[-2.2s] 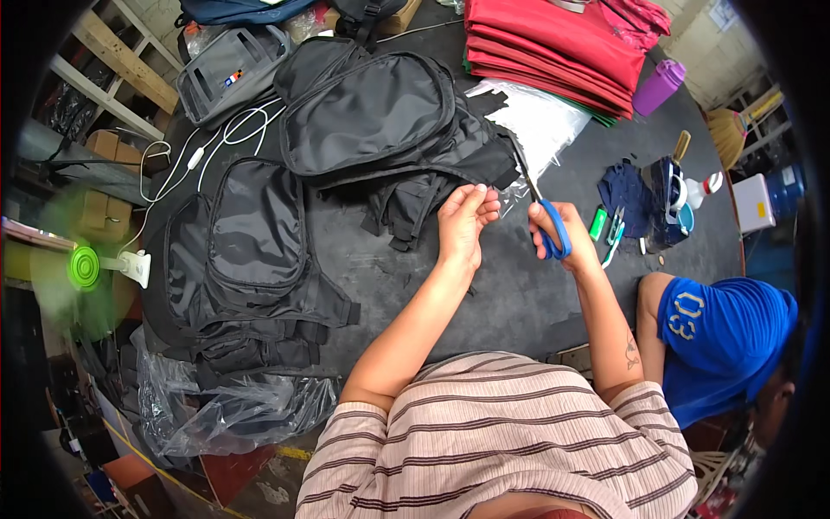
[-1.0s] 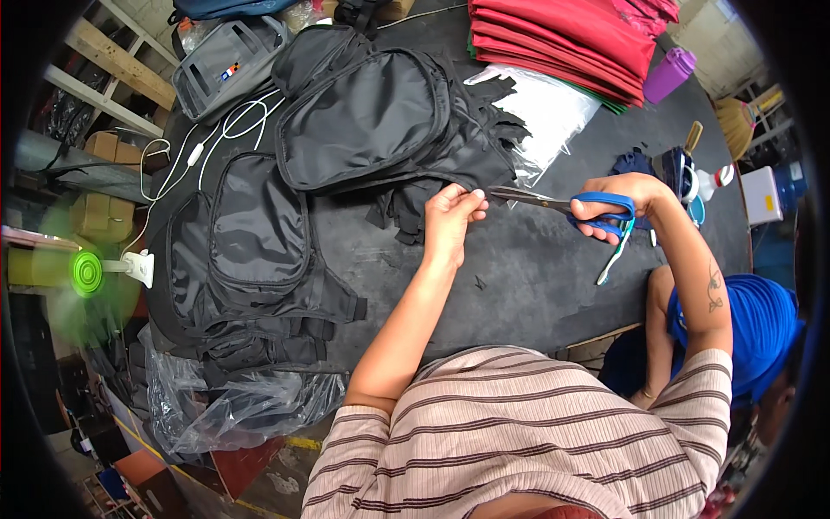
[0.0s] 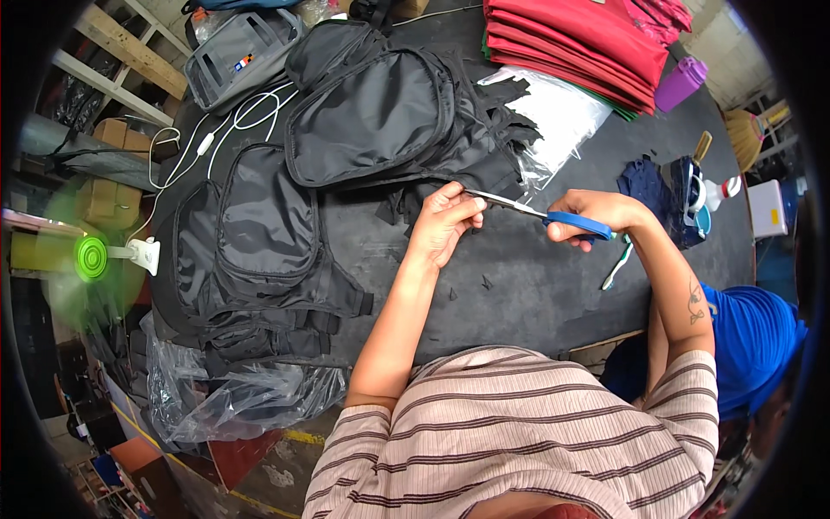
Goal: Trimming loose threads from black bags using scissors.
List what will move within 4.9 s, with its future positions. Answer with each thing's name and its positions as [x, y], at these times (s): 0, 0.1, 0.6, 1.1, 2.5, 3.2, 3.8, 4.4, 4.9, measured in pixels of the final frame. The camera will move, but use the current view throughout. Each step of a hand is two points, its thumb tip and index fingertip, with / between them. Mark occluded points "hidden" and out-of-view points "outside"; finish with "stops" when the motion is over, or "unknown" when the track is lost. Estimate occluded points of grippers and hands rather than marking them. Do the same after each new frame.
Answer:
blue-handled scissors: [542, 215] [541, 214] [543, 213] [557, 229] [562, 243] [571, 184] [564, 154] [541, 212] [537, 215]
black bag panel with pockets: [385, 117] [385, 116] [383, 120] [359, 129] [252, 234] stops
black bag panel with pockets: hidden hidden hidden hidden [422, 9] [428, 82] [429, 85] [424, 85] [421, 87]
left hand: [480, 202]/[477, 197] [480, 203]/[476, 198] [481, 204]/[476, 195] [424, 124]/[376, 108] [359, 8]/outside [462, 190]/[467, 190] [494, 156]/[502, 151] [503, 157]/[508, 158] [504, 160]/[511, 154]
right hand: [545, 235]/[571, 242] [544, 235]/[571, 242] [545, 241]/[574, 237] [553, 250]/[553, 258] [548, 253]/[546, 260] [546, 200]/[562, 203] [537, 166]/[543, 165] [536, 222]/[531, 240] [526, 222]/[525, 243]

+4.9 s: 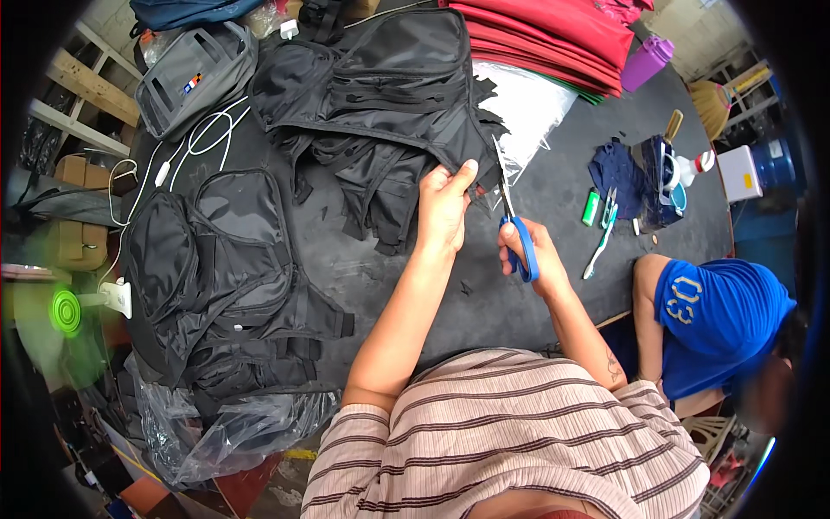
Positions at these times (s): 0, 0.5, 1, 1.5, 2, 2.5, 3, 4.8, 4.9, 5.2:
blue-handled scissors: [511, 215] [505, 208] [543, 239] [538, 237] [518, 216] [521, 218] [555, 239] [556, 156] [556, 154] [576, 147]
black bag panel with pockets: [379, 93] [383, 92] [382, 95] [382, 95] [377, 96] [375, 95] [397, 74] [379, 92] [380, 92] [395, 98]
left hand: [472, 162]/[478, 155] [468, 163]/[470, 165] [460, 190]/[459, 194] [458, 188]/[462, 192] [459, 194]/[459, 181] [458, 198]/[463, 191] [409, 24]/[391, 13] [487, 155]/[477, 169] [490, 158]/[480, 171] [509, 167]/[507, 168]
right hand: [500, 225]/[501, 244] [494, 212]/[496, 238] [574, 244]/[555, 277] [551, 244]/[554, 270] [527, 227]/[540, 245] [523, 236]/[541, 242] [572, 266]/[559, 277] [511, 179]/[532, 161] [513, 177]/[534, 161] [538, 164]/[551, 158]

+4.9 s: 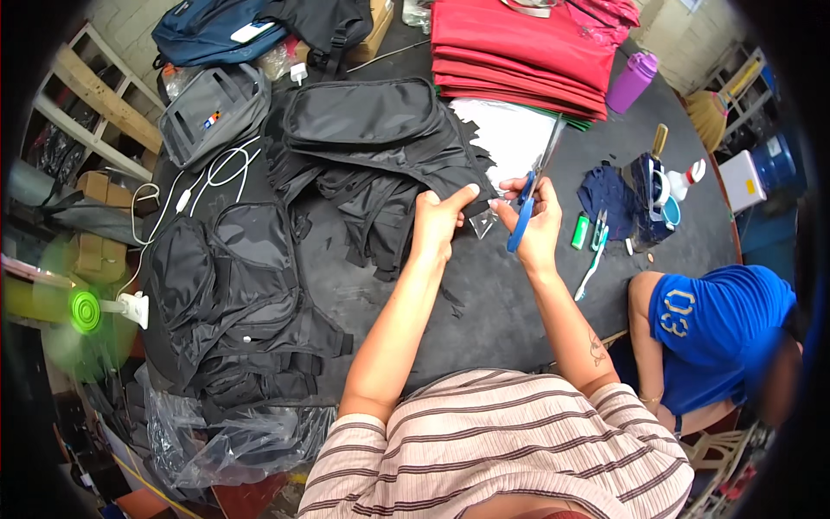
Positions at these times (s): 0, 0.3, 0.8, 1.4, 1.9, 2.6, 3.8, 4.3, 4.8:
blue-handled scissors: [534, 180] [557, 173] [544, 178] [560, 182] [563, 178] [524, 248] [540, 253] [533, 262] [517, 244]
left hand: [475, 189]/[467, 201] [494, 196]/[493, 198] [498, 196]/[496, 201] [498, 197]/[498, 202] [499, 194]/[500, 195] [502, 194]/[505, 208] [481, 211]/[477, 221] [466, 219]/[470, 223] [464, 220]/[472, 224]
right hand: [496, 204]/[515, 188] [521, 191]/[533, 185] [515, 200]/[527, 189] [514, 205]/[535, 186] [529, 196]/[535, 190] [515, 260]/[514, 273] [560, 262]/[548, 295] [540, 267]/[548, 295] [518, 253]/[537, 272]

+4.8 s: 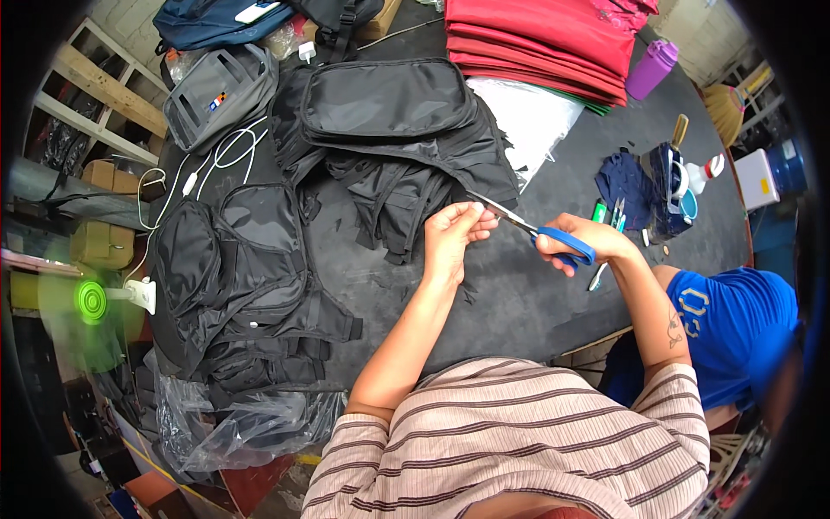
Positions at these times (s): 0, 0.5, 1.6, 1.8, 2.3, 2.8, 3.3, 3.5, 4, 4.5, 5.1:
blue-handled scissors: [532, 231] [526, 231] [547, 230] [557, 230] [539, 239] [550, 241] [552, 242] [550, 223] [512, 157] [551, 164] [547, 170]
black bag panel with pockets: [392, 121] [388, 119] [368, 106] [356, 138] [241, 251] [234, 254] stops
black bag panel with pockets: hidden hidden hidden hidden [336, 116] [336, 116] [321, 81] [375, 119] [385, 118] [388, 116] [400, 121]
left hand: [477, 204]/[485, 209] [474, 204]/[479, 207] [426, 93]/[427, 85] [258, 140]/[273, 111] [224, 246]/[211, 222] [303, 161]/[329, 170] [259, 106]/[268, 89] [314, 142]/[321, 138] [443, 169]/[450, 177] [454, 183]/[458, 181] [475, 188]/[478, 178]
right hand: [533, 241]/[550, 261] [523, 246]/[545, 256] [541, 231]/[535, 249] [553, 234]/[542, 252] [530, 245]/[528, 259] [537, 249]/[534, 257] [539, 251]/[535, 259] [530, 230]/[530, 237] [481, 184]/[493, 167] [520, 177]/[529, 172] [517, 185]/[522, 181]

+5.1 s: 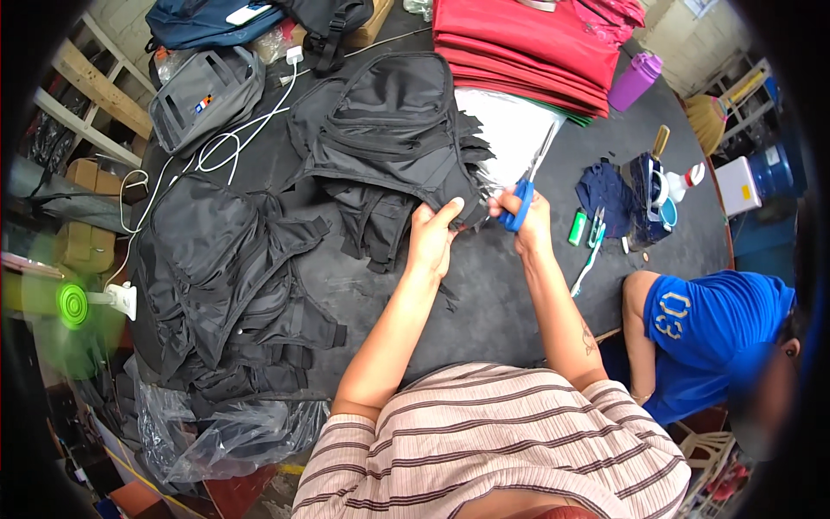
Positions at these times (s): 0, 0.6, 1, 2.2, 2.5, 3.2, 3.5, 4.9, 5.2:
blue-handled scissors: [530, 180] [535, 206] [523, 209] [501, 249] [499, 251] [524, 228] [529, 267] [508, 245] [544, 239]
left hand: [459, 198]/[462, 188] [463, 197]/[463, 185] [463, 200]/[463, 185] [466, 201]/[465, 193] [466, 201]/[464, 193] [455, 203]/[456, 195] [453, 221]/[453, 221] [462, 239]/[453, 226] [341, 147]/[358, 110]
right hand: [501, 195]/[506, 191] [503, 229]/[519, 222] [514, 212]/[503, 231] [488, 258]/[493, 275] [481, 261]/[490, 279] [518, 241]/[517, 263] [548, 278]/[548, 299] [521, 266]/[537, 267] [566, 267]/[555, 275]

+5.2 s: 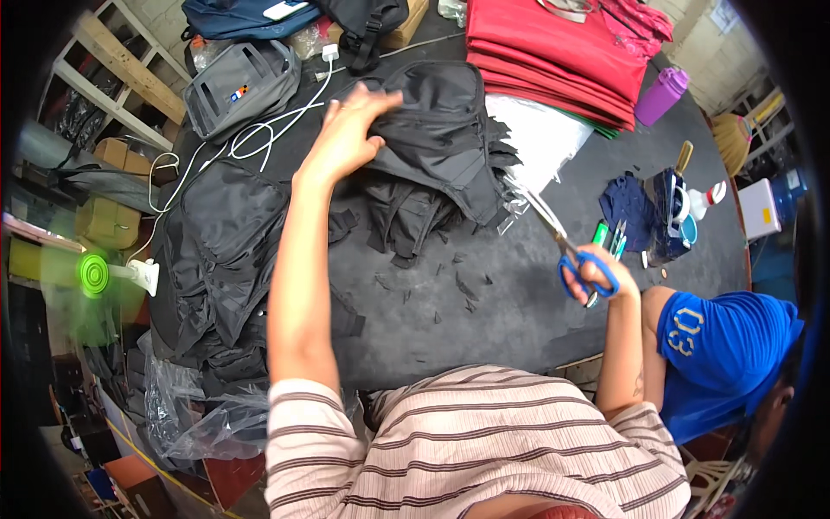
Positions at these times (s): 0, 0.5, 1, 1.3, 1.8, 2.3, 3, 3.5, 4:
blue-handled scissors: [564, 244] [559, 244] [541, 172] [532, 164] [544, 181] [560, 181] [553, 168] [523, 247] [528, 251]
black bag panel with pockets: [421, 130] [369, 138] [393, 143] [388, 146] stops
left hand: [378, 143]/[396, 110] [446, 125]/[443, 112] [469, 236]/[474, 228] [466, 182]/[480, 178] [493, 186]/[492, 184] [500, 197]/[500, 189] [499, 196]/[498, 186] [499, 193]/[492, 180] [503, 195]/[485, 173]
right hand: [583, 272]/[573, 281] [566, 254]/[550, 272] [505, 196]/[519, 186] [504, 195]/[514, 184] [507, 201]/[524, 187] [523, 198]/[534, 189] [521, 188]/[525, 187] [521, 268]/[512, 268] [519, 280]/[521, 277]

